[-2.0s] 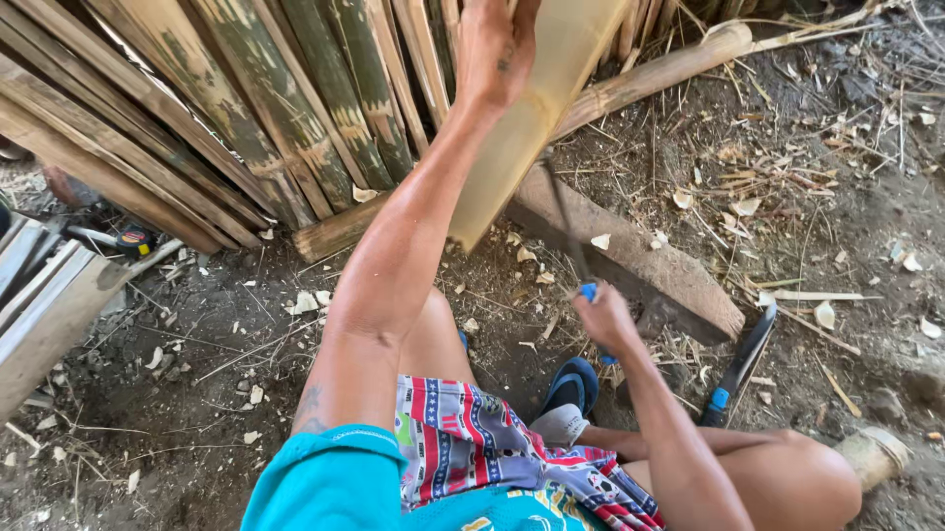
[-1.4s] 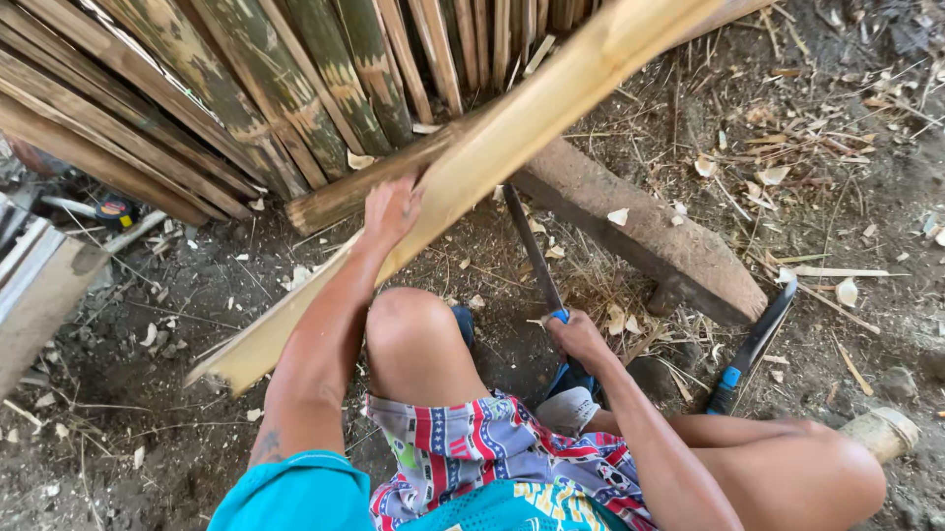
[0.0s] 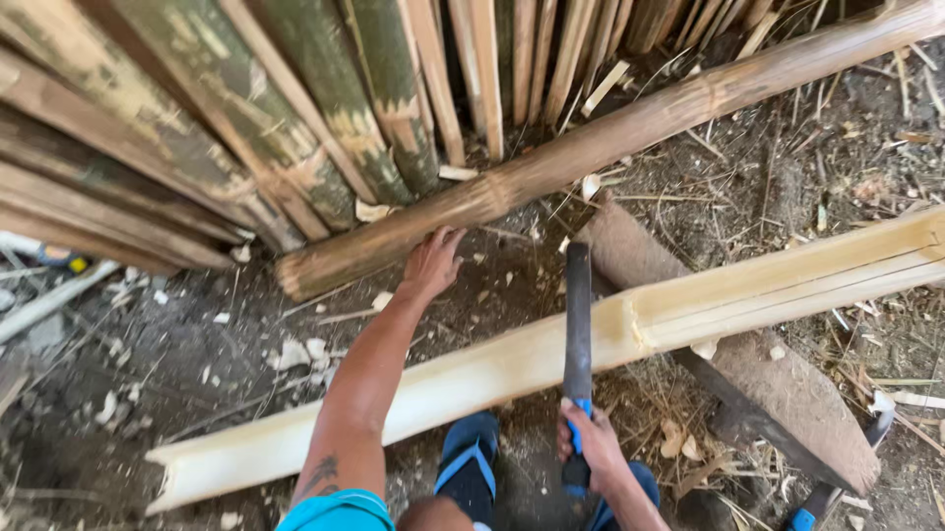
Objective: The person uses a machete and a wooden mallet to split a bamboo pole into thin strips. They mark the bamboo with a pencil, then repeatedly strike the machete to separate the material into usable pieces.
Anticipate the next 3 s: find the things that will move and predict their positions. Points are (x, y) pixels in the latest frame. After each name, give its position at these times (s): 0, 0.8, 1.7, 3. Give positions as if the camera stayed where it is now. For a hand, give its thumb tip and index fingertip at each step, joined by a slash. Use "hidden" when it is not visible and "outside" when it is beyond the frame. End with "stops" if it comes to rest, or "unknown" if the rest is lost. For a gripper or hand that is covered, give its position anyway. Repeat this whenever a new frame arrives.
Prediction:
machete with blue handle: (577, 354) (568, 316) (592, 336) (699, 489)
tan scored bamboo half: (591, 148) (523, 205) (568, 298) (679, 129)
left hand: (460, 258)/(458, 227) (485, 248)/(474, 199) (433, 367)/(461, 319) (910, 18)/(896, 9)
right hand: (564, 401)/(565, 418) (558, 358)/(552, 363) (597, 322)/(576, 332) outside

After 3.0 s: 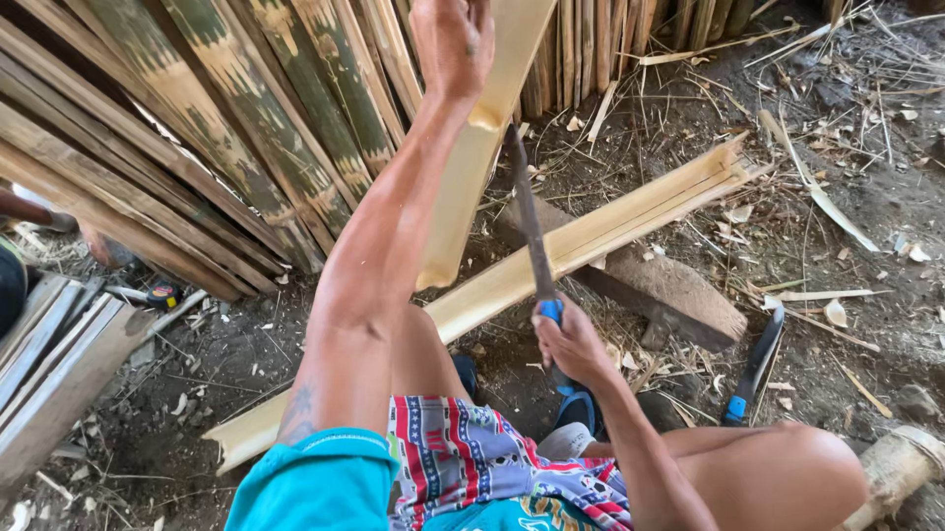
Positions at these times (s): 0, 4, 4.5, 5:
machete with blue handle: (537, 254) (660, 164) (547, 195) (539, 283)
tan scored bamboo half: (495, 89) hidden hidden (439, 98)
right hand: (530, 317)/(533, 319) (563, 263)/(571, 267) (544, 273)/(549, 280) (543, 327)/(554, 344)

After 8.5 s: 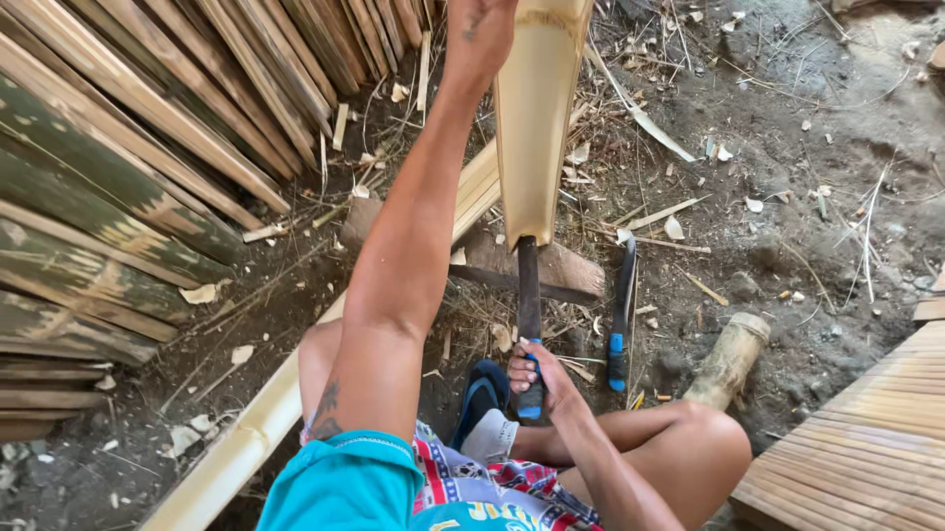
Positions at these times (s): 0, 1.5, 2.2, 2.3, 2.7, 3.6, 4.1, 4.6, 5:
machete with blue handle: (529, 317) (595, 290) (592, 300) (579, 294) (607, 312) (586, 319) (615, 356) stops
tan scored bamboo half: hidden (515, 81) (518, 92) (518, 93) (539, 106) (536, 71) (632, 87) (576, 156) (394, 255)
right hand: (522, 340)/(525, 354) (628, 320)/(638, 323) (629, 332)/(636, 329) (628, 331)/(635, 322) (596, 319)/(599, 319) (548, 327)/(569, 336) (558, 232)/(580, 202) (473, 284)/(470, 283) (604, 222)/(553, 189)

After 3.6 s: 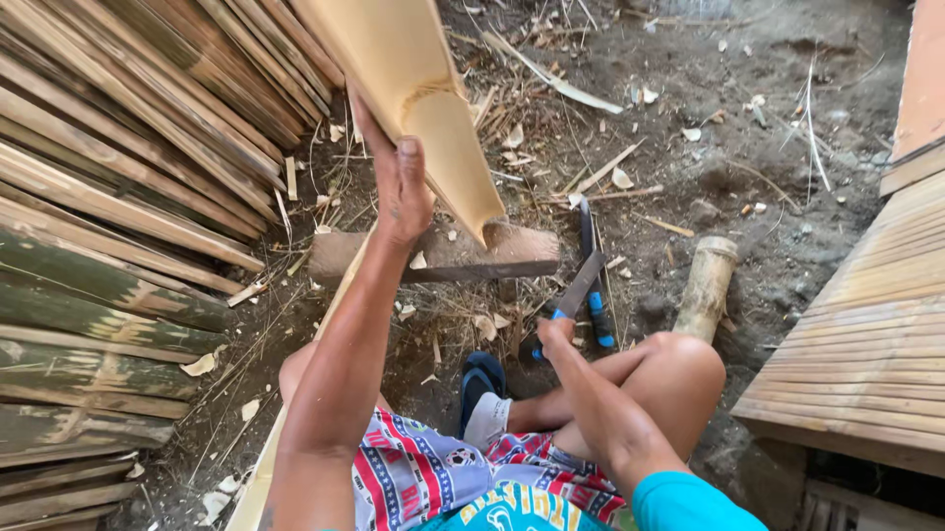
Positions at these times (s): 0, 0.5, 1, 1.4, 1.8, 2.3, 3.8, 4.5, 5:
tan scored bamboo half: (406, 74) (491, 67) (443, 134) (340, 267) (361, 308) (325, 319) (329, 299) (349, 296) (378, 283)
bunch of thin bamboo strips: hidden hidden hidden hidden hidden hidden (458, 260) (487, 264) (502, 237)
left hand: (414, 145)/(348, 87) (507, 113)/outside (482, 170)/(362, 33) (354, 332)/(288, 266) (322, 394)/(267, 327) (414, 288)/(373, 204) (407, 225)/(373, 200) (423, 248)/(395, 216) (500, 218)/(453, 152)
right hand: (537, 315)/(561, 320) (488, 214)/(501, 182) (412, 276)/(412, 277) (510, 191)/(465, 175) (410, 281)/(409, 269) (381, 300)/(375, 283) (453, 237)/(438, 265) (452, 258)/(456, 280) (463, 251)/(438, 244)

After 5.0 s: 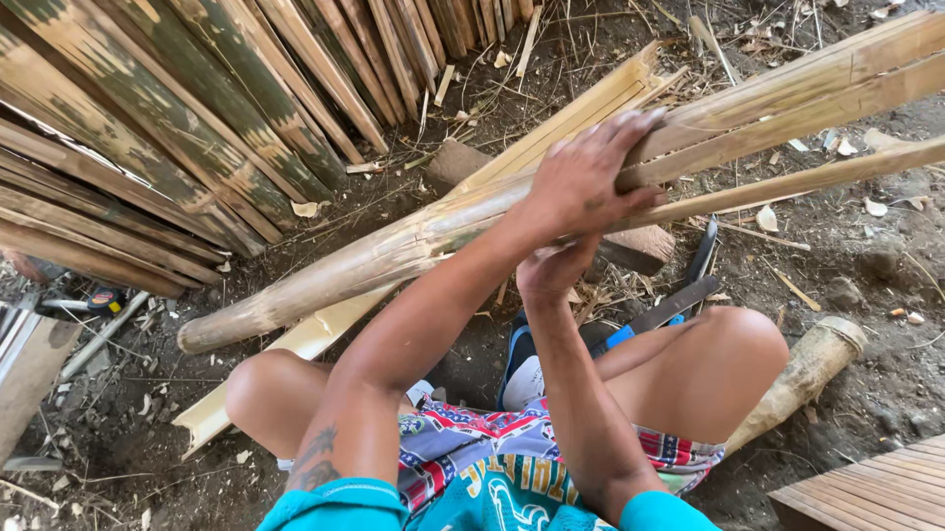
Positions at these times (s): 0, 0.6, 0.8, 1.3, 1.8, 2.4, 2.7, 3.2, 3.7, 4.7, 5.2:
tan scored bamboo half: (509, 204) (512, 215) (508, 210) (310, 141) (466, 171) (484, 184) (485, 193) (275, 190) (358, 129) (501, 181) (486, 182)
bunch of thin bamboo strips: (642, 218) (621, 242) (618, 245) (525, 275) (581, 202) (560, 245) (561, 251) (531, 312) (556, 253) (582, 227) (568, 239)
left hand: (657, 199)/(653, 114) (638, 194)/(672, 126) (628, 190)/(656, 126) (479, 29)/outside (629, 143)/(593, 102) (620, 179)/(626, 83) (599, 184)/(616, 108) (472, 81)/(469, 61) (522, 108)/(508, 13) (652, 146)/(620, 107) (602, 172)/(626, 91)
right hand: (596, 214)/(578, 196) (588, 229)/(580, 246) (573, 235)/(568, 254) (611, 238)/(603, 264) (621, 177)/(592, 143) (619, 205)/(591, 222) (616, 211)/(598, 237) (633, 274)/(625, 293) (696, 183)/(678, 207) (662, 192)/(648, 172) (650, 189)/(633, 205)

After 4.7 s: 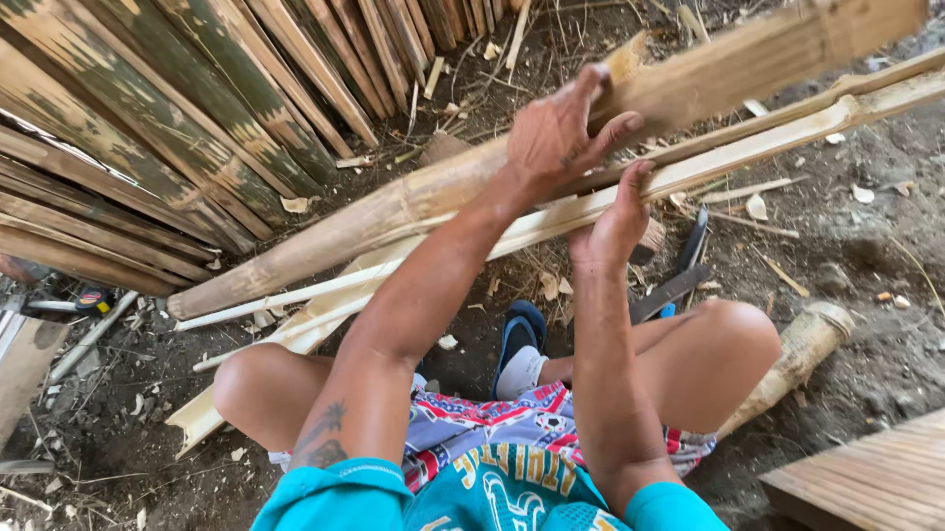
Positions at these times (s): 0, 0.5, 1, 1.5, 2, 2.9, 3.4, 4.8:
tan scored bamboo half: (487, 170) (472, 172) (207, 118) (316, 223) (324, 230) (334, 191) (333, 215) (350, 266)
bunch of thin bamboo strips: (569, 211) (556, 223) (530, 282) (566, 247) (596, 232) (765, 137) outside (392, 28)
left hand: (632, 127)/(599, 92) (585, 158)/(604, 76) (420, 20)/outside (438, 191)/(445, 97) (447, 208)/(459, 119) (442, 183)/(438, 86) (451, 196)/(458, 114) (470, 233)/(482, 197)
right hand: (644, 171)/(630, 154) (632, 170)/(616, 186) (634, 245)/(640, 245) (892, 207)/(846, 224) outside/(920, 215) outside outside (376, 181)/(367, 157)

